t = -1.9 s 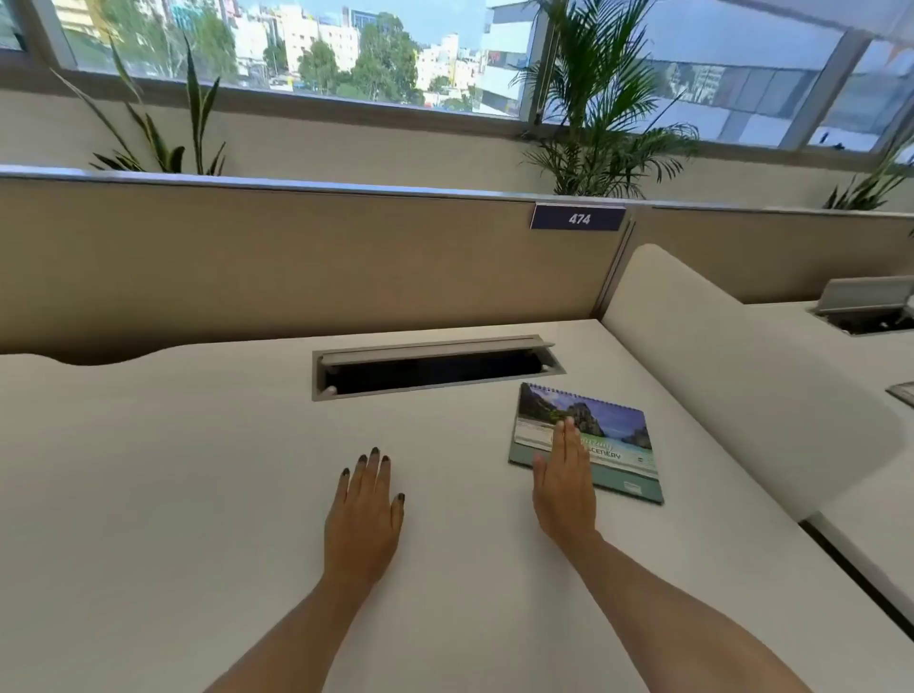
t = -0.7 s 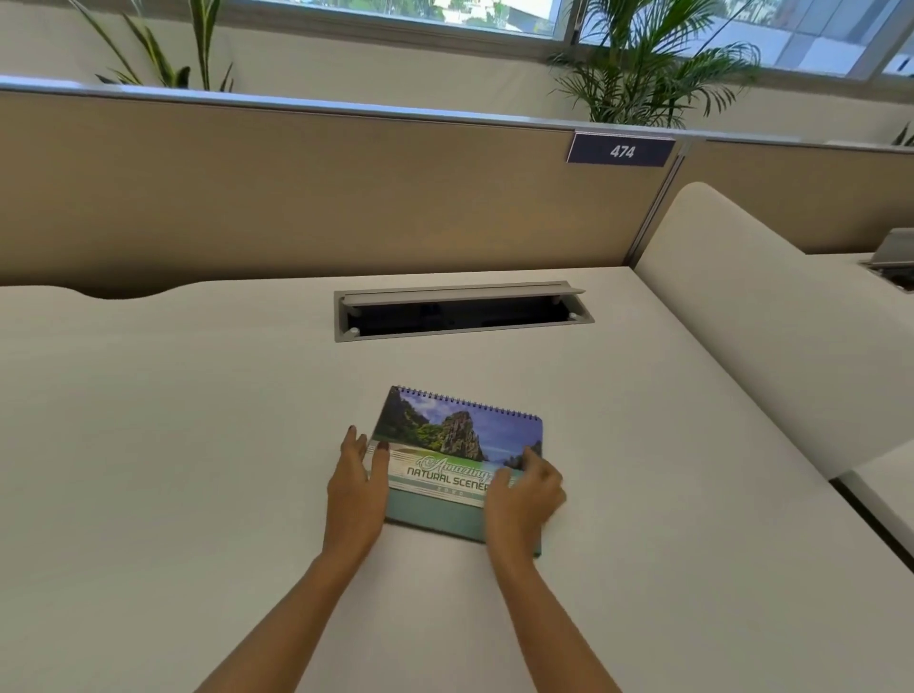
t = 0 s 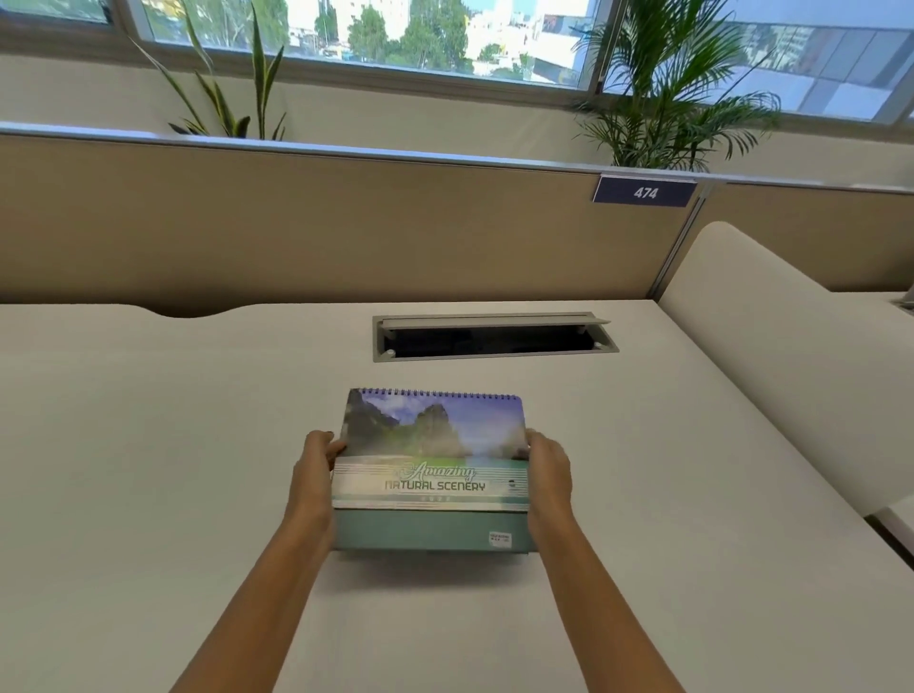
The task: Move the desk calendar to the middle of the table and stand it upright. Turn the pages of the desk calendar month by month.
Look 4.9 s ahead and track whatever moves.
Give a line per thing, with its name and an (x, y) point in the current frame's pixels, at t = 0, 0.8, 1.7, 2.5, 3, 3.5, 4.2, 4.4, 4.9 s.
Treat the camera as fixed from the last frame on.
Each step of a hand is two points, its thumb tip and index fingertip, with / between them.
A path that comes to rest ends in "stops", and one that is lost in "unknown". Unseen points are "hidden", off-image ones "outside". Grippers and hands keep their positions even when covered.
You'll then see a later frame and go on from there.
spiral-bound desk calendar: (431, 470) (392, 447) (396, 440) (389, 444) (390, 442) (396, 441) stops
left hand: (331, 433)/(359, 444) (267, 449)/(302, 440) (269, 439)/(312, 421) (263, 432)/(310, 427) (265, 432)/(313, 421) (264, 435)/(311, 421) (267, 437)/(308, 421) (266, 436)/(313, 423) (267, 436)/(318, 427)
right hand: (525, 436)/(517, 446) (485, 425)/(501, 419) (481, 465)/(489, 466) (454, 375)/(450, 350) (426, 372)/(425, 369) (501, 430)/(511, 413) (474, 448)/(498, 436) (484, 449)/(497, 449) (502, 454)/(506, 456)

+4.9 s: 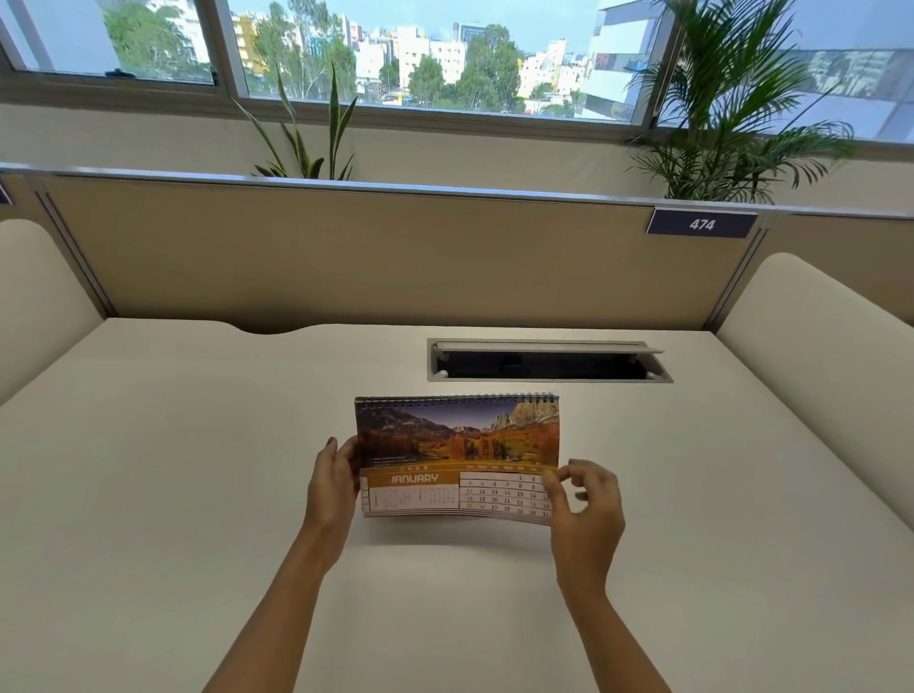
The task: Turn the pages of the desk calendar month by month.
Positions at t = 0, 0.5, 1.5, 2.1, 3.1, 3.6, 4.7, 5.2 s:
left hand: (339, 440)/(382, 436) (338, 442)/(383, 438) (336, 444)/(378, 434) (336, 445)/(371, 434) (346, 448)/(393, 455) (337, 444)/(374, 435) stops
right hand: (554, 474)/(558, 476) (549, 400)/(530, 388) (564, 427)/(578, 414) (548, 469)/(552, 458) (568, 465)/(542, 465) (522, 391)/(522, 368) (547, 477)/(565, 451) (542, 468)/(552, 468)

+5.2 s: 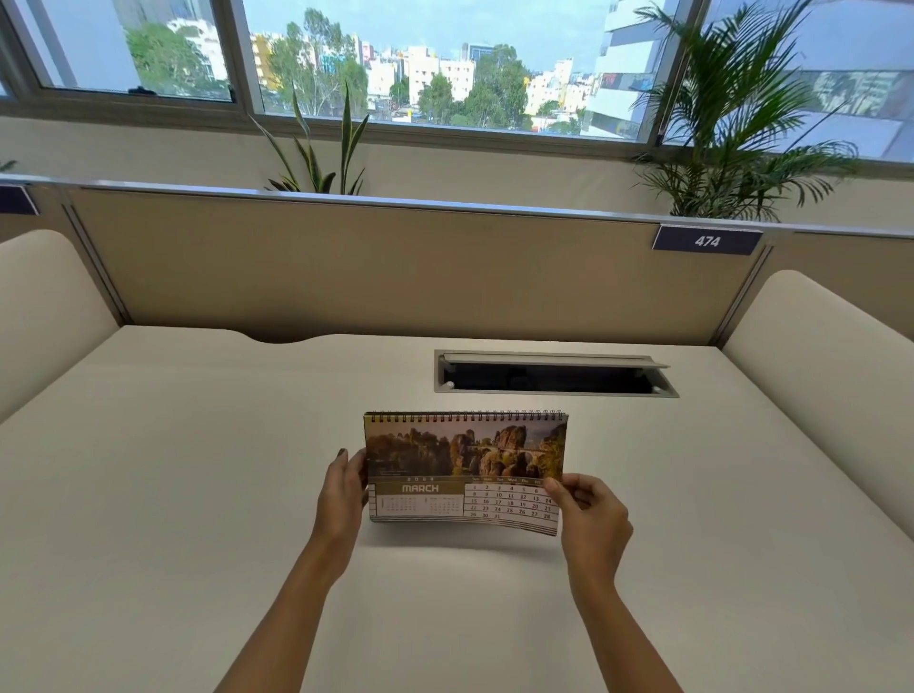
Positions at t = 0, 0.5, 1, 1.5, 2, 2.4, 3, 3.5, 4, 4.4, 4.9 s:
right hand: (548, 480)/(558, 480) (595, 466)/(551, 474) (518, 411)/(515, 390) (503, 418)/(500, 400) (547, 496)/(564, 463) (544, 484)/(558, 484) (572, 482)/(540, 486) (526, 418)/(530, 388) (507, 423)/(497, 407) (558, 451)/(575, 421) (544, 482)/(559, 462)

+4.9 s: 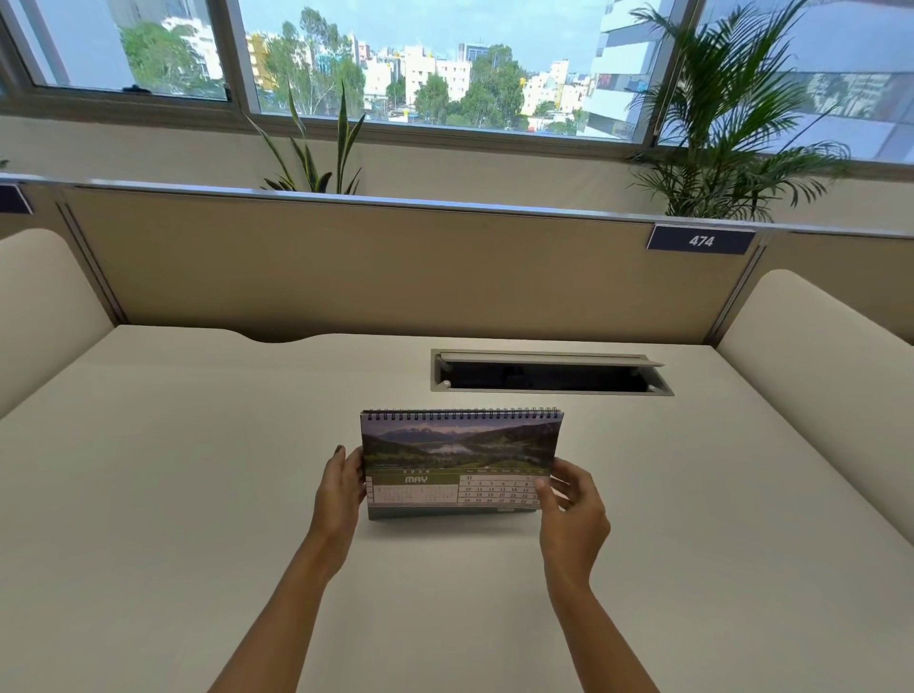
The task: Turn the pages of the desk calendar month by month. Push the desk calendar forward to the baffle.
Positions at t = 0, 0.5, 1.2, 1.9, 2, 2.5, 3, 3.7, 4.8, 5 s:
spiral-bound desk calendar: (457, 463) (459, 469) (458, 466) (454, 466) (453, 466) (456, 463) (458, 467) (436, 461) (358, 343) (359, 343)
left hand: (343, 453)/(375, 442) (344, 452)/(383, 445) (361, 454)/(390, 461) (341, 459)/(371, 446) (343, 459)/(371, 447) (343, 458)/(377, 444) (343, 460)/(376, 446) (319, 451)/(352, 438) (268, 334)/(296, 335) (272, 332)/(298, 333)
right hand: (539, 479)/(554, 460) (551, 483)/(557, 476) (573, 454)/(551, 435) (502, 424)/(498, 407) (501, 424)/(496, 408) (572, 433)/(588, 424) (566, 456)/(539, 467) (540, 448)/(514, 459) (439, 333)/(423, 347) (434, 332)/(420, 346)

